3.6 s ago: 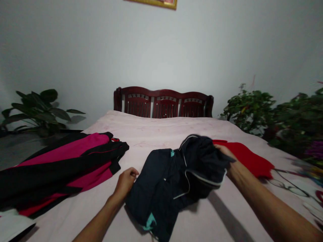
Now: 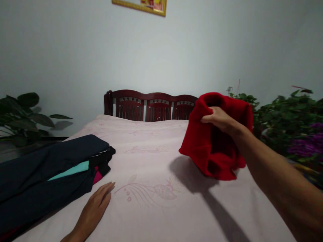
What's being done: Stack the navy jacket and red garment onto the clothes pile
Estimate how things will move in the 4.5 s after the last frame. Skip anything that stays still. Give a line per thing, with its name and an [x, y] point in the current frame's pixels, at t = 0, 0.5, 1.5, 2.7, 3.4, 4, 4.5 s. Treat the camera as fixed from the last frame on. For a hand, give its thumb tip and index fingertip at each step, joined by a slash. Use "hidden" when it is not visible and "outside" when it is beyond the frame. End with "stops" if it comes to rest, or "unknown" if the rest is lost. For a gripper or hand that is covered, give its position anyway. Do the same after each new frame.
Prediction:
red fleece garment: [217, 140] [138, 197] [154, 189] [25, 197] [29, 196] stops
left hand: [111, 193]/[114, 184] [97, 181]/[97, 173] [136, 163]/[133, 158] [28, 178]/[40, 157] [117, 213]/[121, 199] stops
right hand: [204, 115]/[204, 114] [142, 222]/[134, 218] [187, 177]/[181, 178] [143, 200]/[138, 197] [173, 200]/[170, 189] stops

